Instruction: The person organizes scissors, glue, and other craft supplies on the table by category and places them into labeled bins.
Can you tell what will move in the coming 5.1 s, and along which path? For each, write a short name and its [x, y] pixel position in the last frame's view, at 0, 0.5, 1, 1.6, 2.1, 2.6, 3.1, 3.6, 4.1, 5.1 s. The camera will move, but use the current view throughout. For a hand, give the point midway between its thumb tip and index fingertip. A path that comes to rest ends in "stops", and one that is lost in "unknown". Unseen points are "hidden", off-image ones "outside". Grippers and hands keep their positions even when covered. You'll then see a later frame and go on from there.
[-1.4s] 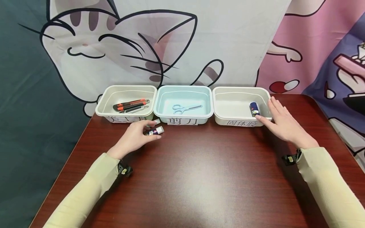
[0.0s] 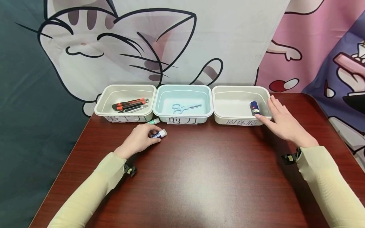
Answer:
blue and white glue stick: [159, 135] [161, 134] [169, 131] [182, 126] [195, 124] [205, 118] [214, 120] [218, 110] [219, 94] [244, 109]
left hand: [160, 136] [163, 135] [172, 132] [187, 126] [199, 123] [210, 117] [219, 114] [222, 100] [221, 85] [220, 85]

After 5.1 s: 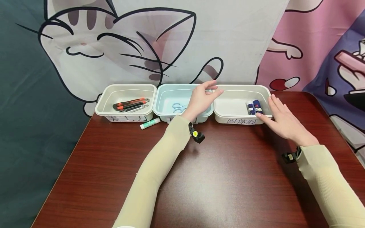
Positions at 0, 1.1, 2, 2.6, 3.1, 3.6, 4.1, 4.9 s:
green and white glue stick: [150, 124] [150, 124] [150, 124] [150, 124] [150, 124] [153, 126] [158, 129] [163, 131]
left hand: [220, 85] [216, 96] [189, 109] [164, 122] [152, 124] [153, 125] [156, 130] [161, 134]

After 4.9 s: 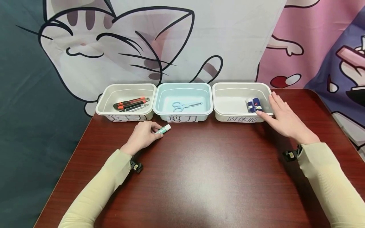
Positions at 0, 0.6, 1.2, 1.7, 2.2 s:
green and white glue stick: [163, 130] [171, 129] [181, 121] [203, 108] [217, 90]
left hand: [161, 133] [171, 131] [182, 123] [203, 110] [217, 93]

